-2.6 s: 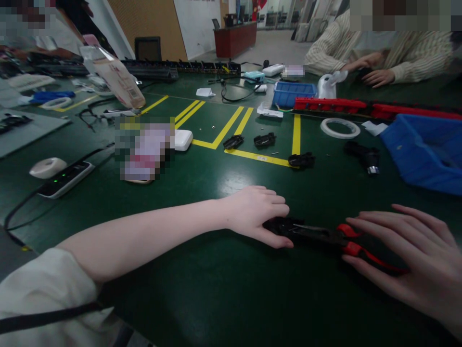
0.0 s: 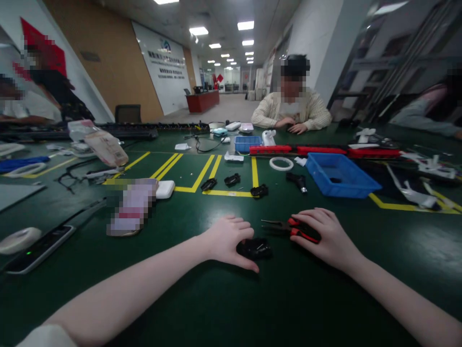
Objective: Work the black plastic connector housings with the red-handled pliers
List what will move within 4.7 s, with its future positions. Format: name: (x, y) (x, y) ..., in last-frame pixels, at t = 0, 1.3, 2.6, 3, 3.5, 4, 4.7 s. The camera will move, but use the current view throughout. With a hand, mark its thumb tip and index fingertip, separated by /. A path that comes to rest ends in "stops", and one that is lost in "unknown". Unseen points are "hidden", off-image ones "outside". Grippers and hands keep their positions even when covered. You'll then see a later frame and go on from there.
red-handled long-nose pliers: (291, 227) (291, 223) (292, 233) (269, 219) (269, 224) (268, 224) (264, 222)
black plastic connector housing: (253, 249) (249, 249) (246, 243) (245, 238) (244, 234) stops
left hand: (258, 276)/(244, 244) (258, 270)/(270, 245) (255, 271)/(254, 237) (255, 265)/(252, 235) (255, 253)/(249, 229) (255, 252)/(244, 227) (256, 253)/(240, 231)
right hand: (295, 236)/(292, 217) (296, 228)/(296, 217) (300, 232)/(289, 224) (278, 218)/(265, 215) (264, 227)/(265, 219) (262, 227)/(270, 221) (263, 219)/(270, 222)

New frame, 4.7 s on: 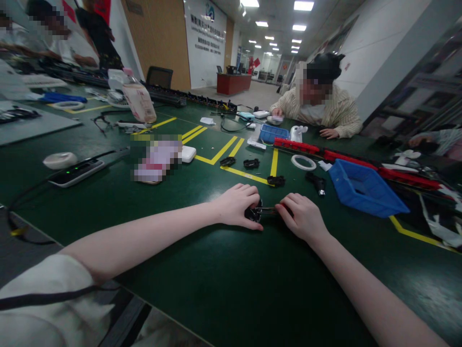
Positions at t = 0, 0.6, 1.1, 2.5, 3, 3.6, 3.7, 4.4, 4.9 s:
left hand: (262, 233)/(250, 210) (261, 230)/(266, 198) (263, 230)/(265, 201) (261, 237)/(260, 209) (261, 237)/(260, 210) (260, 237)/(262, 209) (260, 237)/(262, 209) (262, 232)/(264, 207) (260, 236)/(266, 207)

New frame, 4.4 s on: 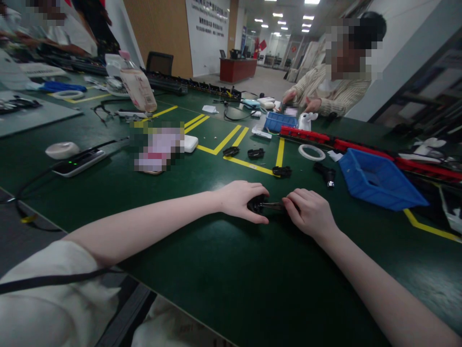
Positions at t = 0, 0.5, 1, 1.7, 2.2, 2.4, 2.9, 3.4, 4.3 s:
left hand: (267, 223)/(269, 198) (264, 228)/(270, 198) (263, 229)/(278, 198) (257, 219)/(263, 197) (258, 220)/(257, 204) (255, 220)/(259, 203) (256, 224)/(251, 205) (261, 231)/(245, 211) (259, 232)/(246, 212)

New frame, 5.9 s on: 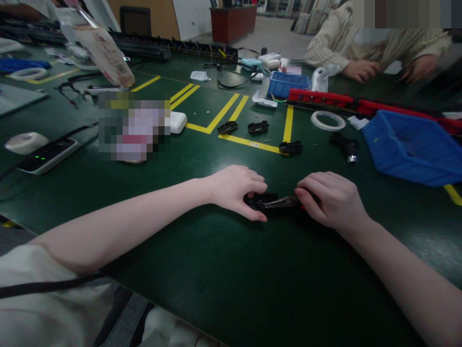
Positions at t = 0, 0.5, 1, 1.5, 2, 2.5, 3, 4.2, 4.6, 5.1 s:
red-handled long-nose pliers: (295, 201) (294, 201) (298, 195) (310, 190) (330, 202) (320, 223) (318, 225) (315, 229) (321, 229) (314, 227)
left hand: (265, 223)/(249, 201) (265, 222)/(250, 201) (265, 221)/(251, 201) (266, 220)/(253, 200) (267, 219)/(255, 202) stops
right hand: (296, 190)/(299, 196) (294, 191)/(300, 196) (300, 185)/(303, 190) (306, 190)/(309, 178) (332, 212)/(342, 193) (332, 234)/(339, 206) (326, 238)/(332, 210) (323, 242)/(325, 218) (327, 242)/(327, 216) (318, 238)/(321, 220)

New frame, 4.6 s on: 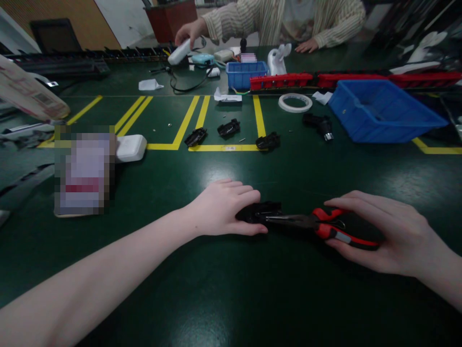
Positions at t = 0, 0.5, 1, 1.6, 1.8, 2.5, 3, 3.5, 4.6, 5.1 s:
red-handled long-nose pliers: (322, 224) (316, 224) (318, 222) (324, 199) (322, 199) (317, 200) (323, 214) (322, 228) stops
black plastic connector housing: (258, 213) (258, 213) (259, 214) (260, 214) (259, 214) (259, 214) (258, 214) (260, 221) stops
left hand: (267, 232)/(251, 212) (267, 232)/(249, 212) (267, 235)/(250, 213) (267, 232)/(250, 213) (267, 232)/(249, 213) (267, 231)/(249, 212) (267, 233)/(249, 212) (266, 247)/(250, 217) (267, 248)/(250, 220) (266, 242)/(250, 219)
right hand: (332, 235)/(325, 209) (323, 236)/(320, 213) (329, 233)/(323, 208) (329, 209)/(342, 183) (329, 208)/(341, 184) (323, 217)/(324, 191) (335, 227)/(327, 198) (335, 234)/(323, 206) (332, 239)/(322, 214) (331, 237)/(320, 214)

